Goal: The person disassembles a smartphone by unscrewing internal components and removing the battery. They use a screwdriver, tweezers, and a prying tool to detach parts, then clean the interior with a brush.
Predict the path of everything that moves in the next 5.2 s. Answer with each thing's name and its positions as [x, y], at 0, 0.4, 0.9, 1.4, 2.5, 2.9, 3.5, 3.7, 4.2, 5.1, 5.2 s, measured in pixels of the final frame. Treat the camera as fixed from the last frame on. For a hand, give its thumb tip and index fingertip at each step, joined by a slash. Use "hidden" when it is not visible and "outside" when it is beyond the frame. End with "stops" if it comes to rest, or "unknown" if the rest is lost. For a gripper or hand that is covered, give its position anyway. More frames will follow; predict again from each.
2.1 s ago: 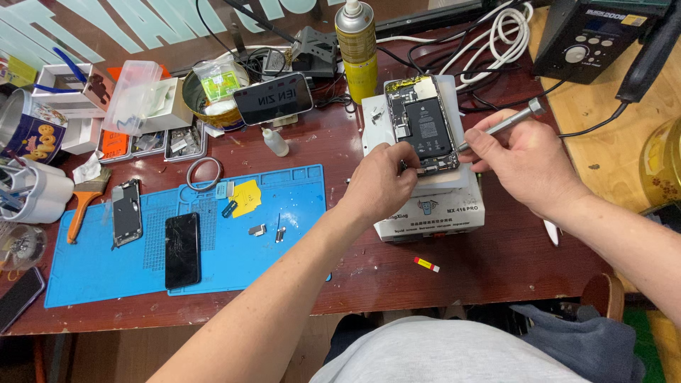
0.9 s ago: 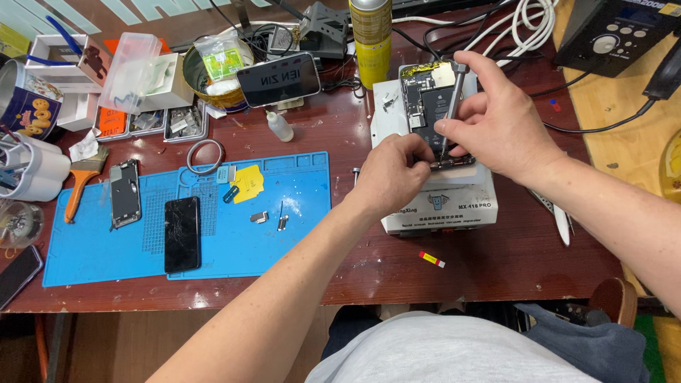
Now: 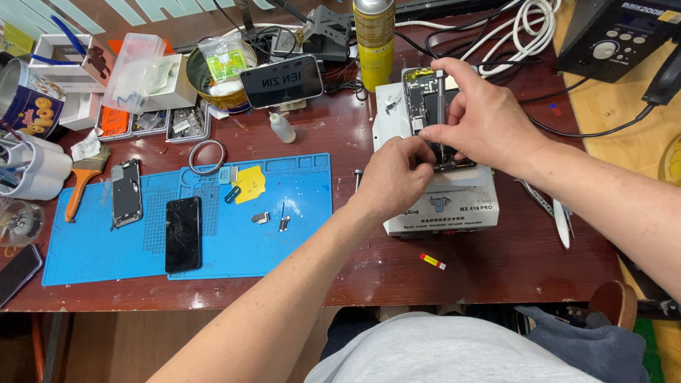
thick silver screwdriver: [441, 111] [454, 105] [468, 104] [464, 106] [455, 95] [452, 79] [437, 78] [441, 76] [474, 60] [528, 80] [523, 103]
left hand: [427, 168]/[428, 163] [429, 174]/[429, 166] [429, 170]/[425, 165] [437, 172]/[429, 164] [447, 167]/[423, 164] [400, 142]/[397, 145] [287, 239]/[282, 239] [294, 237]/[291, 237] [294, 235]/[290, 232] [336, 155]/[337, 153] [376, 138]/[380, 129]
right hand: [426, 133]/[433, 62] [441, 123]/[452, 59] [454, 124]/[468, 61] [449, 127]/[463, 63] [440, 109]/[464, 48] [434, 89]/[467, 25] [424, 86]/[442, 27] [429, 83]/[451, 23] [459, 69]/[489, 7] [512, 87]/[511, 69] [502, 109]/[496, 101]

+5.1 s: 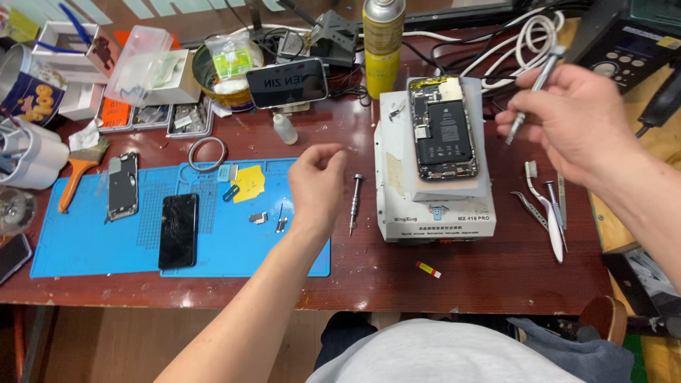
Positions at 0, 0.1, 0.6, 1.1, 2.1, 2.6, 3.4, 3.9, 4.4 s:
opened smartphone with exposed battery: [443, 128] [443, 128] [445, 130] [452, 103] [445, 98] stops
thick silver screwdriver: [534, 94] [528, 116] [489, 120] [510, 112] [468, 118] [461, 116] [468, 111] hidden hidden
left hand: [342, 156]/[343, 154] [383, 141]/[387, 132] [425, 137]/[426, 136] [432, 110]/[442, 121] [438, 161]/[432, 113] [438, 161]/[431, 113] [441, 155]/[432, 116] [441, 155]/[431, 122] [442, 157]/[434, 124]
right hand: [519, 99]/[518, 82] [508, 120]/[501, 112] [472, 143]/[474, 134] [487, 132]/[489, 117] [466, 120]/[466, 71] [461, 119]/[451, 71] [453, 126]/[466, 88] [438, 116]/[469, 110] [442, 128]/[440, 114]

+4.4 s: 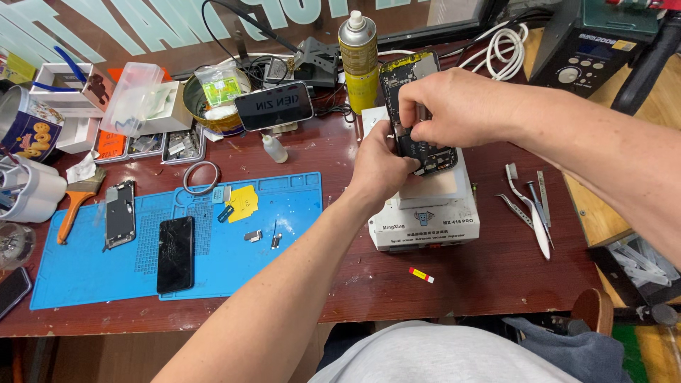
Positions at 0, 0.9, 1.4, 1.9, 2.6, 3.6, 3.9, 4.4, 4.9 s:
thick silver screwdriver: hidden hidden [421, 122] [450, 118] [447, 119] [448, 121] [448, 124] [447, 165] [443, 169]
left hand: [419, 163]/[410, 134] [420, 164]/[410, 136] [421, 165]/[413, 131] [420, 162]/[413, 127] [418, 167]/[409, 125] [413, 166]/[411, 126] [414, 166]/[412, 126] [414, 165]/[411, 128] [412, 146]/[414, 131]
right hand: [416, 137]/[413, 124] [406, 128]/[413, 119] [412, 136]/[403, 116] [444, 115]/[449, 72] [439, 115]/[446, 80] [440, 118]/[448, 84] [440, 120]/[446, 85] [435, 176]/[431, 162] [439, 176]/[435, 171]

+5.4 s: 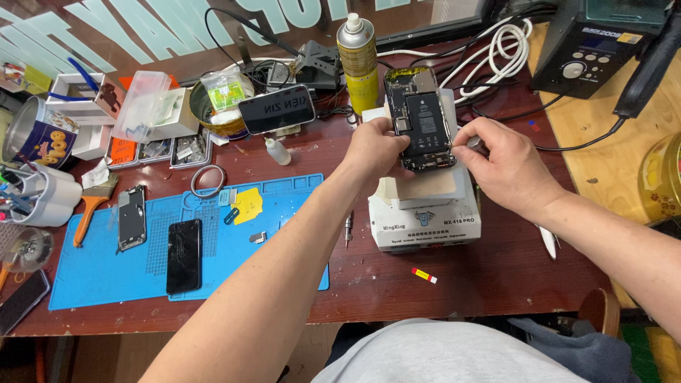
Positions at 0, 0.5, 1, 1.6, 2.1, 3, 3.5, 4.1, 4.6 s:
opened smartphone with exposed battery: [419, 117] [422, 127] [403, 119] [403, 119] [403, 119] [403, 119] [419, 125] [417, 122] [421, 115]
thick silver screwdriver: [476, 144] [487, 147] [456, 156] [364, 190] [371, 135] [496, 104] [478, 134] [477, 133] [482, 140]
tiny metal bracket: hidden [462, 145] [405, 165] [334, 189] [253, 252] [262, 249] stops
left hand: [408, 138]/[408, 132] [407, 147]/[399, 131] [402, 136]/[396, 142] [343, 186]/[347, 186] [254, 254]/[255, 251] [264, 219]/[263, 216] [396, 148]/[396, 149] [395, 155]/[393, 144] [401, 141]/[406, 128]
right hand: [457, 152]/[461, 147] [466, 149]/[471, 144] [442, 151]/[445, 146] [352, 192]/[350, 182] [344, 145]/[342, 131] [459, 72]/[457, 75] [454, 152]/[460, 144] stops

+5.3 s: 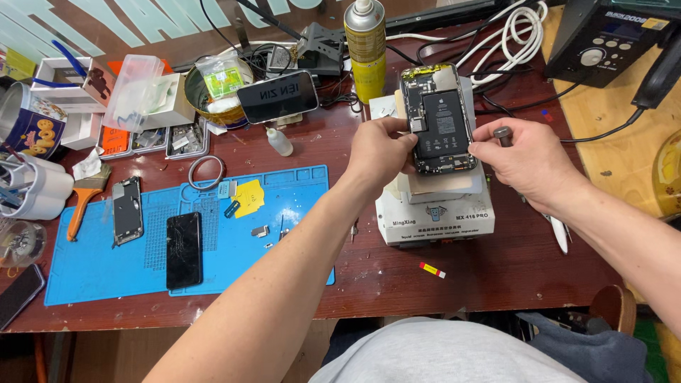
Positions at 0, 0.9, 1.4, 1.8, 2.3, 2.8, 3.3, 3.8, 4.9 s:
thick silver screwdriver: [503, 138] [474, 155] [564, 178] [525, 186] [512, 186] [500, 186] [488, 185] stops
flat metal prying tool: [552, 187] [552, 187] [552, 187] [552, 187] [552, 187] [552, 187] [564, 192] [575, 196] [586, 169]
curved metal tweezers: [531, 206] [531, 206] [531, 206] [531, 206] [521, 193] [533, 202] stops
left hand: [413, 137]/[415, 130] [413, 171]/[412, 141] [427, 180]/[415, 148] [405, 168]/[401, 138] [395, 162]/[396, 148] [395, 157]/[397, 145] [402, 143]/[404, 133] [398, 143]/[400, 130] [474, 146]/[477, 144]
right hand: [473, 148]/[472, 143] [453, 175]/[454, 157] [547, 163]/[550, 153] [510, 177]/[527, 156] [526, 202]/[525, 191] [549, 166]/[553, 163] [559, 188]/[569, 192] [559, 197]/[565, 192] [496, 120]/[483, 108]

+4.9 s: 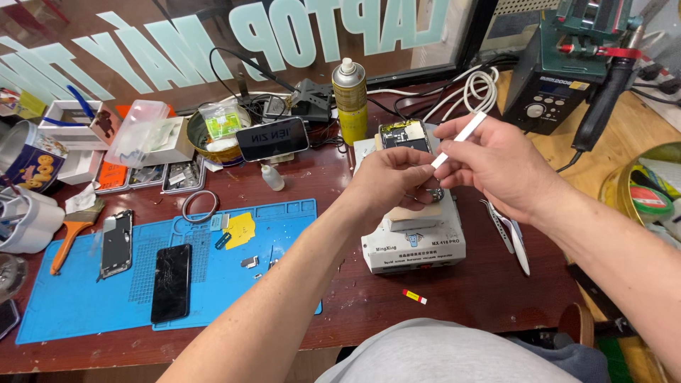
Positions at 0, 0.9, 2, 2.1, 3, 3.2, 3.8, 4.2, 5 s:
flat metal prying tool: [456, 143] [397, 146] [414, 132] [416, 129] [439, 133] [432, 140] [434, 138] [439, 133] [447, 144]
left hand: [432, 165]/[436, 164] [419, 174]/[419, 178] [406, 170]/[406, 174] [407, 167]/[408, 171] [407, 181]/[394, 161] [396, 191]/[387, 174] [403, 194]/[391, 176] stops
right hand: [447, 144]/[437, 135] [528, 135]/[530, 145] [541, 108]/[528, 118] [534, 114]/[519, 123] [450, 129]/[438, 138] [448, 139]/[439, 147] [445, 141]/[437, 148] [442, 140]/[434, 148] [448, 157]/[437, 158]

